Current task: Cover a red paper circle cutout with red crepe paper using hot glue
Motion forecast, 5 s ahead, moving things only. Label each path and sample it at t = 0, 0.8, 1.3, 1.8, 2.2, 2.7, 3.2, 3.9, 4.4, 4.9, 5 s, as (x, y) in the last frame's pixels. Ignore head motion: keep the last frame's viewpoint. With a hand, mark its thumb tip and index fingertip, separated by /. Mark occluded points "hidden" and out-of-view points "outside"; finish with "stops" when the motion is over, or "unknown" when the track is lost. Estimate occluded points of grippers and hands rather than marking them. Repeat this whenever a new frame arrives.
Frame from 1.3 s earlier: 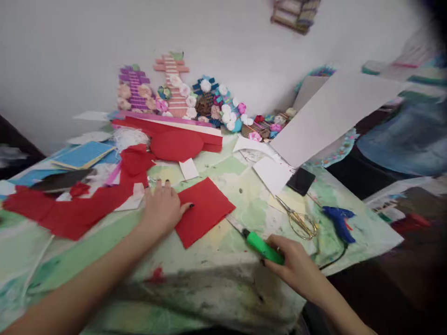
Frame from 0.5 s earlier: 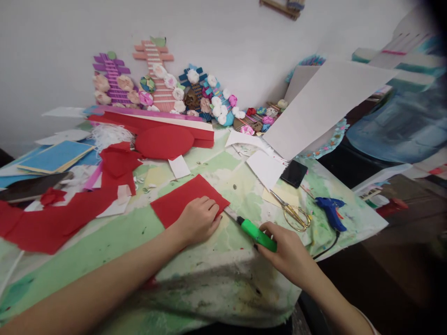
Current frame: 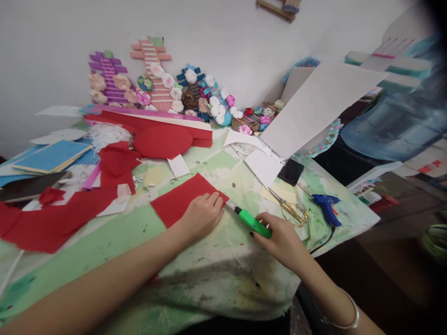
green utility knife: (251, 221) (252, 223) (248, 220) (248, 213) (250, 233) (248, 231) (247, 235) (258, 234) (251, 231) (254, 231) (254, 231)
left hand: (222, 209)/(219, 204) (216, 208)/(220, 203) (216, 208)/(213, 207) (213, 210)/(211, 215) (219, 219)/(217, 220) (224, 226)/(222, 198) (224, 224)/(218, 195) unknown
right hand: (259, 234)/(256, 227) (257, 233)/(256, 227) (254, 231)/(253, 222) (256, 223)/(254, 216) (262, 243)/(255, 232) (258, 242)/(250, 228) (255, 245)/(248, 234) (267, 244)/(259, 232) (260, 241)/(253, 227) (264, 242)/(257, 228) (265, 243)/(257, 229)

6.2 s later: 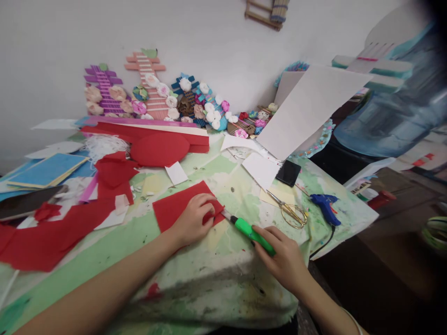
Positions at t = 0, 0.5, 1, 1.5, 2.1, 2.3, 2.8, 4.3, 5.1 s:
green utility knife: (249, 233) (248, 232) (248, 230) (255, 230) (255, 230) (259, 233) (256, 236) (253, 223) (255, 224)
red crepe paper square: (186, 207) (194, 207) (194, 208) (194, 208) (194, 209) (194, 209) (193, 207) (201, 207) (201, 208)
left hand: (212, 215)/(214, 218) (219, 219)/(220, 223) (218, 216)/(218, 203) (220, 221)/(212, 197) (221, 223)/(212, 197) (224, 228)/(213, 197) (218, 216)/(222, 213) (223, 223)/(218, 198) (223, 224)/(218, 198)
right hand: (259, 241)/(253, 228) (255, 240)/(250, 226) (255, 239)/(250, 225) (264, 240)/(259, 225) (265, 241)/(259, 226) (269, 244)/(263, 228) (267, 246)/(260, 231) (259, 231)/(259, 218) (263, 232)/(262, 220)

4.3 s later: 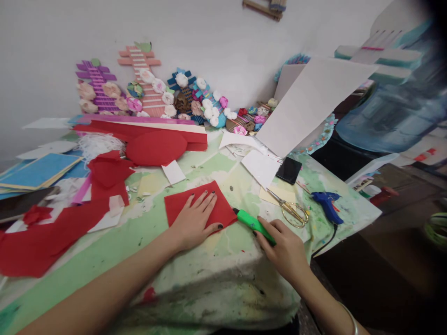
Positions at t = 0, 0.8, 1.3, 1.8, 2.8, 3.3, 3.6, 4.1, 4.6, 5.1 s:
green utility knife: (253, 223) (255, 224) (260, 225) (270, 231) (313, 269) (302, 247) (292, 234) (298, 229) (289, 221) (281, 221)
red crepe paper square: (199, 207) (199, 208) (199, 209) (200, 214) (197, 208) (215, 229) stops
left hand: (221, 223)/(217, 198) (222, 224)/(216, 197) (222, 225)/(215, 197) (214, 209)/(212, 193) (195, 196)/(207, 195) (229, 214)/(241, 212) (233, 212)/(235, 215) (239, 219)/(241, 218) (244, 215)/(240, 219) (245, 217)/(243, 221)
right hand: (259, 231)/(259, 218) (263, 233)/(262, 220) (269, 234)/(268, 222) (281, 243)/(277, 229) (324, 283)/(301, 256) (309, 260)/(306, 250) (305, 243)/(297, 233) (311, 239)/(303, 229) (305, 229)/(293, 218) (298, 226)/(285, 218)

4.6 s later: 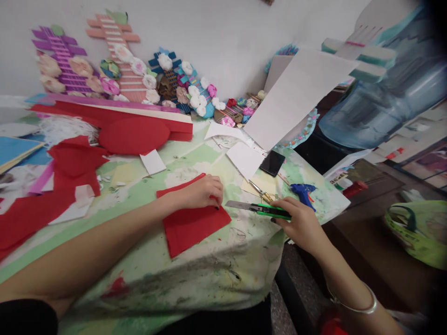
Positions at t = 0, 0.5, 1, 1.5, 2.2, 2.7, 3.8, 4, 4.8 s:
green utility knife: (265, 210) (259, 211) (256, 213) (254, 213) (255, 227) (254, 225) (238, 209) (239, 209) (247, 216)
red crepe paper square: (193, 218) (194, 219) (192, 221) (190, 224) (185, 225) (185, 226) (182, 216) stops
left hand: (223, 204)/(219, 208) (223, 206)/(221, 210) (223, 209)/(221, 213) (220, 216)/(218, 220) (217, 220)/(218, 217) (214, 216)/(214, 214) (216, 208)/(213, 210) (217, 207)/(213, 210) (219, 205)/(215, 208)
right hand: (279, 217)/(270, 207) (274, 215)/(263, 207) (273, 216)/(260, 209) (271, 217)/(259, 210) (270, 232)/(257, 225) (270, 228)/(257, 222) (253, 211)/(241, 206) (252, 212)/(239, 206) (262, 222)/(250, 215)

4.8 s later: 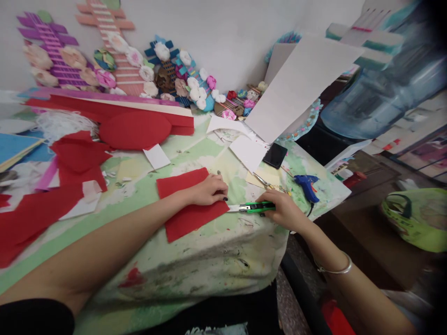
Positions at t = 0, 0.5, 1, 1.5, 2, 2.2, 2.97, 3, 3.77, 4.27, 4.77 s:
green utility knife: (254, 207) (248, 206) (248, 205) (249, 208) (245, 207) (248, 210) (246, 214) (247, 214) (243, 215) (238, 216) (242, 216)
right hand: (268, 212)/(257, 206) (261, 208)/(249, 204) (262, 209)/(250, 205) (265, 211)/(253, 207) (258, 211)/(246, 208) (263, 214)/(252, 210) (262, 218)/(251, 213) (262, 219)/(251, 213) (258, 220)/(248, 215) (254, 221)/(244, 217) (259, 221)/(249, 217)

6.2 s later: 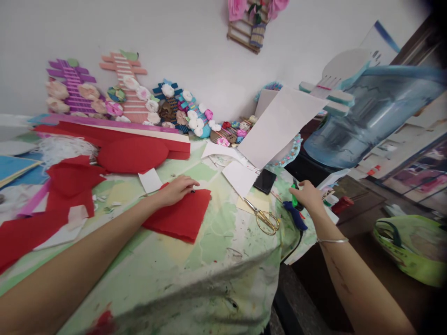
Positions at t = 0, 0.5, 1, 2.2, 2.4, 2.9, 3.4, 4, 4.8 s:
green utility knife: (295, 194) (268, 189) stops
red crepe paper square: (180, 213) (181, 196) (175, 192) (182, 185) (179, 171) (193, 192) (195, 194) (200, 189) (191, 197)
red paper circle cutout with white tab: (133, 154) (133, 154) (133, 154) (133, 154) (133, 154) (135, 154) (132, 144) (140, 139) (153, 134)
left hand: (193, 186)/(198, 188) (188, 172)/(188, 176) (165, 181)/(165, 167) (156, 182)/(149, 176) (147, 173)/(142, 166) (149, 175)/(142, 174) (140, 159)/(140, 160) (167, 183)/(160, 176) (174, 190)/(173, 177)
right hand: (291, 189)/(299, 186) (248, 169)/(248, 169) (192, 177)/(193, 176) (202, 175)/(202, 173) (205, 170)/(204, 168) (212, 188)/(204, 189) (203, 184)/(208, 173) (207, 184)/(199, 157) (191, 183)/(194, 179)

